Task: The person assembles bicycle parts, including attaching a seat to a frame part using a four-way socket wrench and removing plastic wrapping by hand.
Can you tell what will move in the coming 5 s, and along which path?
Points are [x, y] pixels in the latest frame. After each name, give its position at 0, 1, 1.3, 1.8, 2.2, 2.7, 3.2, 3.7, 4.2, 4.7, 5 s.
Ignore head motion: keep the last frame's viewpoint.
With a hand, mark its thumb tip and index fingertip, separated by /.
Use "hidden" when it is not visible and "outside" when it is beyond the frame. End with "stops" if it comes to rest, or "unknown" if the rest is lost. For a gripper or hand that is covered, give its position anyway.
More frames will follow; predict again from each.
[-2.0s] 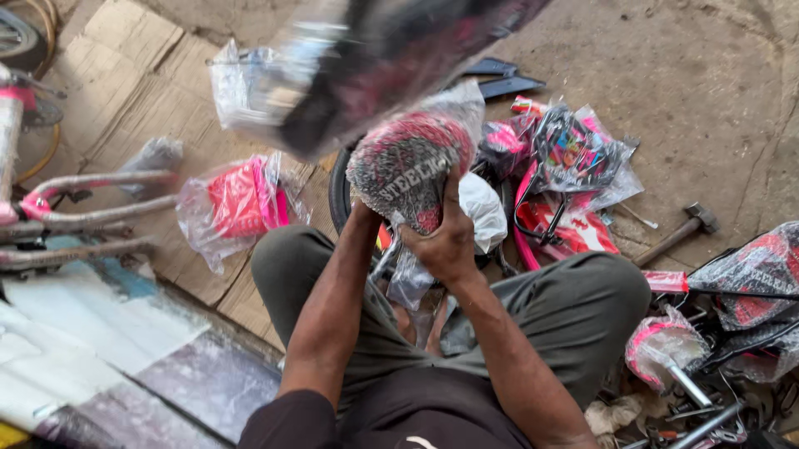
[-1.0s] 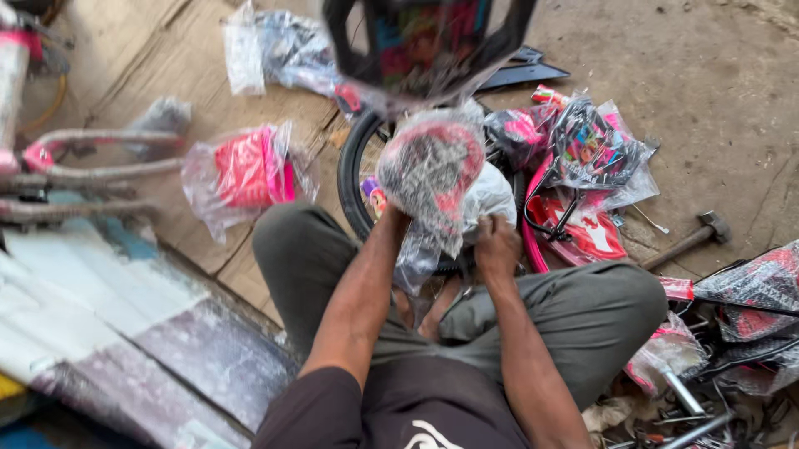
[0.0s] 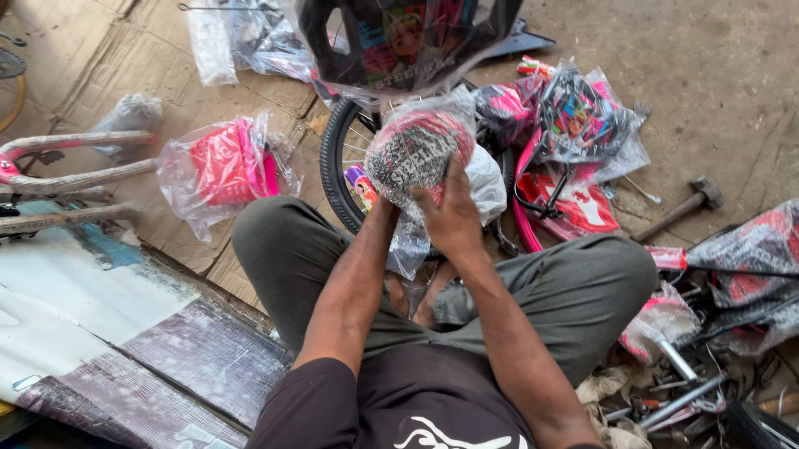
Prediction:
plastic-wrapped bicycle seat with black backrest: [421, 135] [424, 137] [421, 136] [422, 139] [353, 113] [437, 150] [399, 147] [436, 77] [429, 45] [432, 91] [450, 102]
green four-way socket wrench: hidden hidden hidden hidden hidden hidden hidden hidden [669, 393] [640, 211] [617, 170]
dirty beige rag: [608, 405] [608, 405] [608, 405] [608, 405] [608, 405] [608, 405] [653, 423] [612, 364] stops
left hand: [438, 147]/[439, 123] [446, 151]/[446, 127] [441, 149]/[440, 124] [413, 150]/[410, 127] [413, 153]/[413, 132] [437, 148]/[441, 127] [413, 141]/[415, 118] [451, 141]/[452, 127] [466, 117]/[462, 111] [467, 147]/[465, 142] [473, 141]/[473, 139]
right hand: [416, 191]/[463, 157] [408, 203]/[461, 164] [432, 194]/[465, 163] [471, 207]/[472, 198] [397, 210]/[427, 149] [565, 293]/[591, 287] [589, 431]/[601, 437] [597, 438]/outside [679, 393]/[684, 411] [658, 215]/[657, 184] [627, 180]/[645, 145]

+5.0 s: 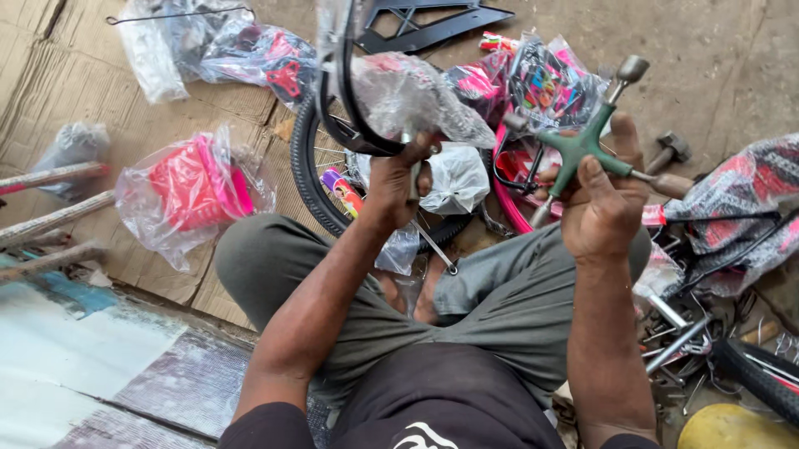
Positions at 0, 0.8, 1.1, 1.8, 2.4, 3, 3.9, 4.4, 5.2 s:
plastic-wrapped bicycle seat with black backrest: [393, 94] [412, 99] [421, 100] [431, 104] [433, 111] [432, 117] [438, 106] [401, 96] [372, 97]
green four-way socket wrench: [582, 147] [518, 177] [513, 191] [501, 216] [510, 213] [509, 212] [512, 224] [493, 185] [487, 174]
left hand: [425, 134]/[426, 131] [442, 147]/[446, 148] [462, 169]/[456, 164] [458, 178]/[454, 179] [460, 179]/[455, 178] [459, 186]/[455, 186] [463, 186]/[458, 185] [439, 172]/[438, 172] [430, 166]/[426, 174]
right hand: [594, 158]/[608, 116] [509, 195]/[517, 155] [507, 206]/[505, 166] [505, 228]/[501, 177] [508, 225]/[512, 172] [511, 228]/[531, 171] [515, 216]/[506, 181] [499, 204]/[518, 165] [495, 200]/[518, 172]

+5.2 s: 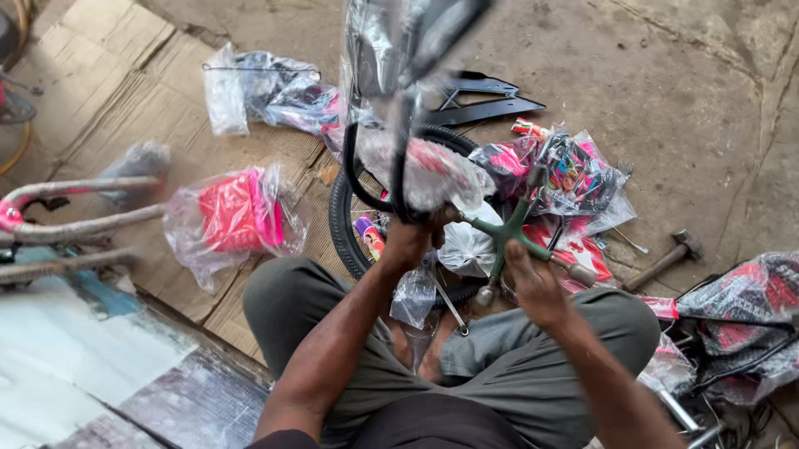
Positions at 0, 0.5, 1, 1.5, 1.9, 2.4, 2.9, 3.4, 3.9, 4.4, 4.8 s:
plastic-wrapped bicycle seat with black backrest: [409, 147] [412, 152] [443, 164] [444, 158] [446, 165] [455, 158] [453, 166] [435, 156] [476, 175] [478, 165] [480, 167]
green four-way socket wrench: [509, 233] [516, 228] [517, 265] [519, 255] [521, 263] [505, 250] [527, 269] [522, 248] [536, 291] [539, 280] [543, 308]
left hand: [454, 217]/[448, 224] [461, 223]/[456, 234] [472, 231]/[469, 229] [459, 233]/[458, 236] [470, 231]/[470, 233] [451, 237]/[443, 236] [474, 240]/[473, 242] [464, 236]/[465, 239] [488, 250]/[485, 250] [465, 259]/[468, 249] [465, 263]/[455, 267]
right hand: [514, 259]/[538, 236] [487, 257]/[491, 237] [537, 246]/[526, 225] [507, 259]/[494, 264] [525, 274]/[530, 231] [519, 253]/[495, 253] [521, 283]/[530, 230] [528, 259]/[505, 269] [549, 307]/[540, 268] [534, 277]/[525, 263] [512, 278]/[518, 266]

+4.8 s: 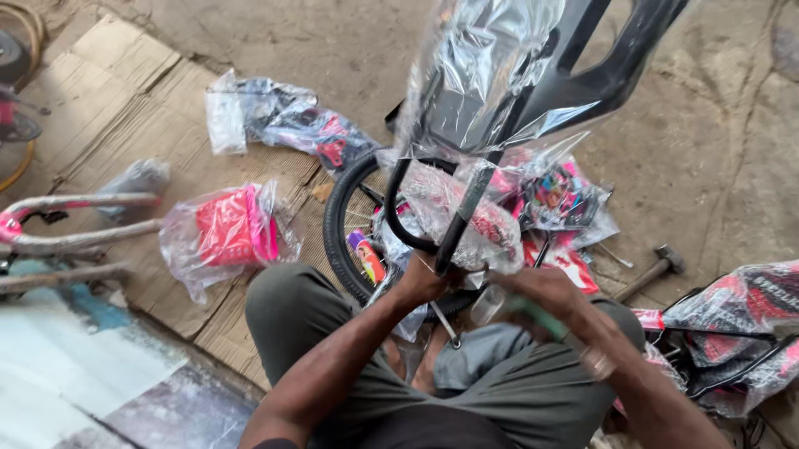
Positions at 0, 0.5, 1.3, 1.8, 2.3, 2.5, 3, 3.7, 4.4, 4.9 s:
plastic-wrapped bicycle seat with black backrest: [468, 181] [408, 148] [467, 180] [475, 188] [445, 176] [449, 180] [430, 174] [435, 186] [477, 202] [436, 188]
green four-way socket wrench: [531, 312] [541, 276] [503, 312] [532, 298] [513, 277] [520, 279] [514, 255] [511, 271] [486, 292] [504, 275]
left hand: [456, 274]/[446, 278] [441, 218]/[442, 224] [466, 252]/[457, 244] [464, 260]/[456, 259] [471, 243]/[466, 249] [456, 256]/[453, 260] [462, 238]/[457, 239] [446, 258]/[448, 243] [439, 258]/[435, 256] [456, 242]/[455, 239]
right hand: [500, 283]/[506, 273] [526, 270]/[509, 254] [499, 296]/[485, 283] [493, 303]/[494, 285] [517, 275]/[516, 239] [505, 277]/[507, 251] [536, 267]/[564, 231] [517, 281]/[508, 289] [502, 271]/[485, 273] [506, 298]/[534, 243]

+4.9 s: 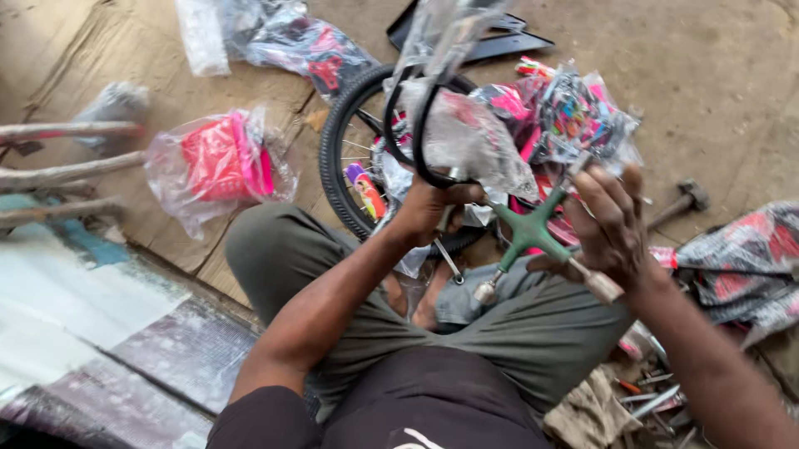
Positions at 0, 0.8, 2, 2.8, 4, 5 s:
plastic-wrapped bicycle seat with black backrest: [456, 125] [516, 144] [488, 121] [479, 121] [457, 107] [461, 106]
green four-way socket wrench: [529, 229] [522, 258] [539, 259] [534, 239] [546, 213] [547, 239]
left hand: [476, 188]/[474, 184] [461, 202]/[460, 194] [491, 205]/[483, 195] [478, 208]/[467, 202] [483, 185]/[481, 187] [484, 195]/[481, 196]
right hand: [529, 254]/[569, 194] [559, 234]/[507, 245] [533, 276]/[517, 244] [555, 220]/[523, 220] [542, 246]/[577, 199] [547, 255]/[573, 209]

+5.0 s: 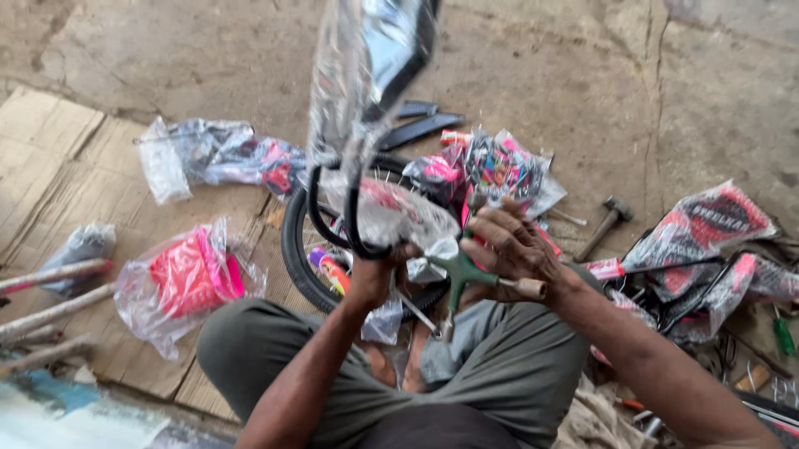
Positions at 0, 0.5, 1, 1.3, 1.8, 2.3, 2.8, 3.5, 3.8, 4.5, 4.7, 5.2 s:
plastic-wrapped bicycle seat with black backrest: [375, 181] [400, 192] [368, 195] [353, 176] [348, 179] [384, 179] [392, 187] [423, 204] [406, 205] [382, 179] [399, 186] [426, 205]
green four-way socket wrench: [462, 268] [476, 291] [468, 274] [486, 272] [481, 285] [467, 271] [458, 285] [458, 317] [477, 291] [468, 269] [464, 289] [465, 290]
left hand: [413, 248]/[413, 249] [428, 266]/[417, 269] [397, 255]/[397, 252] [346, 208]/[374, 220] [333, 212]/[382, 211] [397, 237]/[399, 237] [411, 244]/[411, 247] [422, 276]/[413, 272] [418, 276]/[409, 264] [402, 233]/[403, 226] [420, 251]/[411, 243] [408, 263]/[403, 258]
right hand: [468, 283]/[471, 238] [473, 283]/[472, 258] [478, 252]/[456, 266] [484, 269]/[467, 257] [471, 286]/[460, 272] [454, 291]/[451, 258] [461, 294]/[436, 274] [462, 324]/[442, 298] [482, 285]/[468, 283] [464, 286]/[459, 260] [456, 306]/[443, 279] [489, 272]/[457, 277]

